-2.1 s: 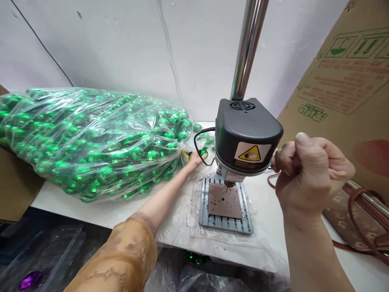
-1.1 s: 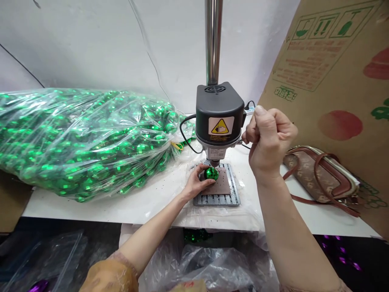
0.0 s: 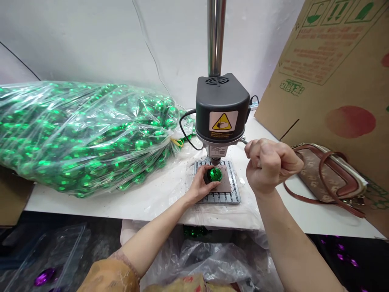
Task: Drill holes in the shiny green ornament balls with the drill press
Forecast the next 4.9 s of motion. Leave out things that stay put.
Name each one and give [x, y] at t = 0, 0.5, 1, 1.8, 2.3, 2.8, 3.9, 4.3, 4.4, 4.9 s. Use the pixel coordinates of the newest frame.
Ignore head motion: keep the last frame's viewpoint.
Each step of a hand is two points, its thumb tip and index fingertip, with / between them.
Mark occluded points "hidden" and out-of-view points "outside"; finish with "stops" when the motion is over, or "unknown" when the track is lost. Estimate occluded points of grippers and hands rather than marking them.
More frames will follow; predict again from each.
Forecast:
shiny green ornament ball: hidden hidden hidden hidden hidden [187, 144] [215, 174] stops
drill press feed lever: [249, 145] [248, 147] [249, 144] [250, 134] [246, 132] [247, 133] [250, 139] [249, 141] [249, 143] [248, 145]
left hand: [221, 182]/[214, 168] [221, 181]/[213, 168] [221, 182]/[213, 168] [192, 219]/[198, 217] unknown
right hand: [262, 145]/[267, 166] [256, 155]/[265, 173] [261, 143]/[267, 168] [262, 104]/[267, 132] [260, 107]/[267, 136] [261, 109]/[267, 138] [267, 109]/[269, 141] [264, 121]/[267, 150] [264, 129]/[270, 157] [258, 150]/[266, 169]

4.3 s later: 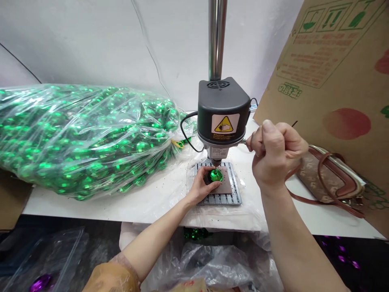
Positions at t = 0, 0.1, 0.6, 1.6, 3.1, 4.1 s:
right hand: [265, 123]/[268, 152] [265, 131]/[271, 158] [259, 151]/[267, 170] [262, 114]/[267, 144] [261, 111]/[266, 141] [268, 111]/[268, 141]

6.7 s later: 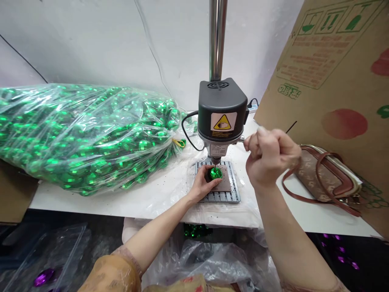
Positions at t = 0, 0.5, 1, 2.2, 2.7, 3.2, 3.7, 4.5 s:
shiny green ornament ball: [215, 173] [209, 192] hidden hidden hidden hidden hidden hidden
clear plastic bag of green balls: [88, 138] [88, 138] [88, 138] [88, 138] [84, 138] [85, 135] [70, 135] [62, 134]
drill press feed lever: [248, 142] [249, 130] [246, 131] [246, 129] stops
left hand: [221, 179]/[213, 168] [217, 201]/[213, 188] [179, 195]/[185, 188] [162, 167]/[162, 159] [111, 163]/[100, 157] [119, 144]/[117, 139] [155, 143]/[153, 131] [157, 129]/[161, 129]
right hand: [258, 131]/[263, 156] [256, 99]/[262, 127] [257, 102]/[260, 128] [255, 103]/[261, 130] stops

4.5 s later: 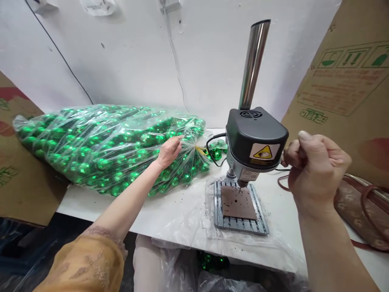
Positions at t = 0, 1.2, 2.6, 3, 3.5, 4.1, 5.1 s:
shiny green ornament ball: hidden hidden [213, 158] [208, 177] [221, 190] [228, 191] [238, 195]
left hand: [182, 146]/[185, 146] [186, 146]/[188, 146] [213, 160]/[214, 154] [204, 171]/[205, 167] [222, 190]/[220, 181] [234, 198]/[228, 184] [247, 205]/[240, 188]
right hand: [298, 134]/[306, 161] [300, 133]/[308, 159] [298, 136]/[311, 162] [301, 135]/[310, 159] [304, 134]/[311, 157] [306, 131]/[309, 158] [311, 130]/[310, 157]

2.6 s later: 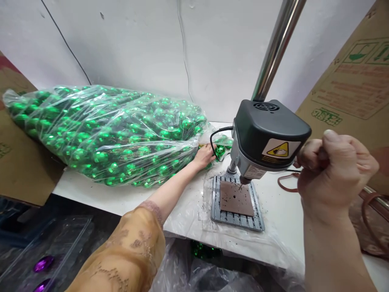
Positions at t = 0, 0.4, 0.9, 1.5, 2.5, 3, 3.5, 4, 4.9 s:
shiny green ornament ball: [214, 152] [208, 171] [221, 185] [228, 186] [238, 192] [238, 192] [238, 192] [237, 191] [232, 207]
drill press feed lever: [300, 157] [301, 157] [304, 158] [306, 160] [309, 161] [303, 170] [298, 173] [296, 173] [305, 166]
left hand: [214, 154]/[216, 148] [205, 165]/[206, 161] [222, 186]/[220, 176] [233, 194]/[228, 179] [245, 202]/[239, 184] [245, 202]/[238, 184] [245, 202]/[239, 185] [244, 202]/[237, 185] [240, 220]/[232, 203]
right hand: [323, 134]/[331, 165] [327, 133]/[331, 161] [329, 132]/[332, 159] [333, 129]/[328, 160] [343, 127]/[330, 159] [329, 158]/[327, 187] [318, 175]/[319, 199] [309, 185]/[314, 205] [329, 139]/[327, 171]

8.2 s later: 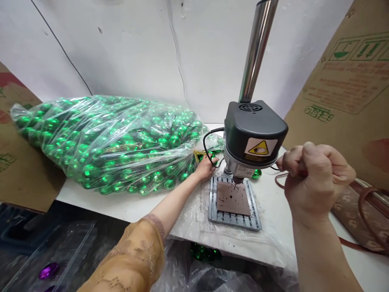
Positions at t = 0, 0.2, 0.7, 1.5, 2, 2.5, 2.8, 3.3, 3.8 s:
shiny green ornament ball: [213, 161] [205, 163] [217, 179] [230, 188] [227, 186] [233, 191] stops
drill press feed lever: [281, 163] [281, 164] [284, 164] [286, 165] [286, 161] [287, 152] [287, 152] [282, 170] [281, 172]
left hand: [214, 166]/[220, 161] [208, 165]/[209, 159] [217, 175]/[218, 173] [233, 193]/[230, 181] [227, 187]/[225, 178] [237, 198]/[233, 184] stops
right hand: [302, 146]/[308, 173] [303, 145]/[307, 171] [307, 144]/[310, 172] [310, 143]/[309, 170] [310, 130]/[308, 160] [312, 114]/[299, 139] [306, 117]/[304, 146] [303, 163]/[309, 190] [294, 178]/[304, 198]

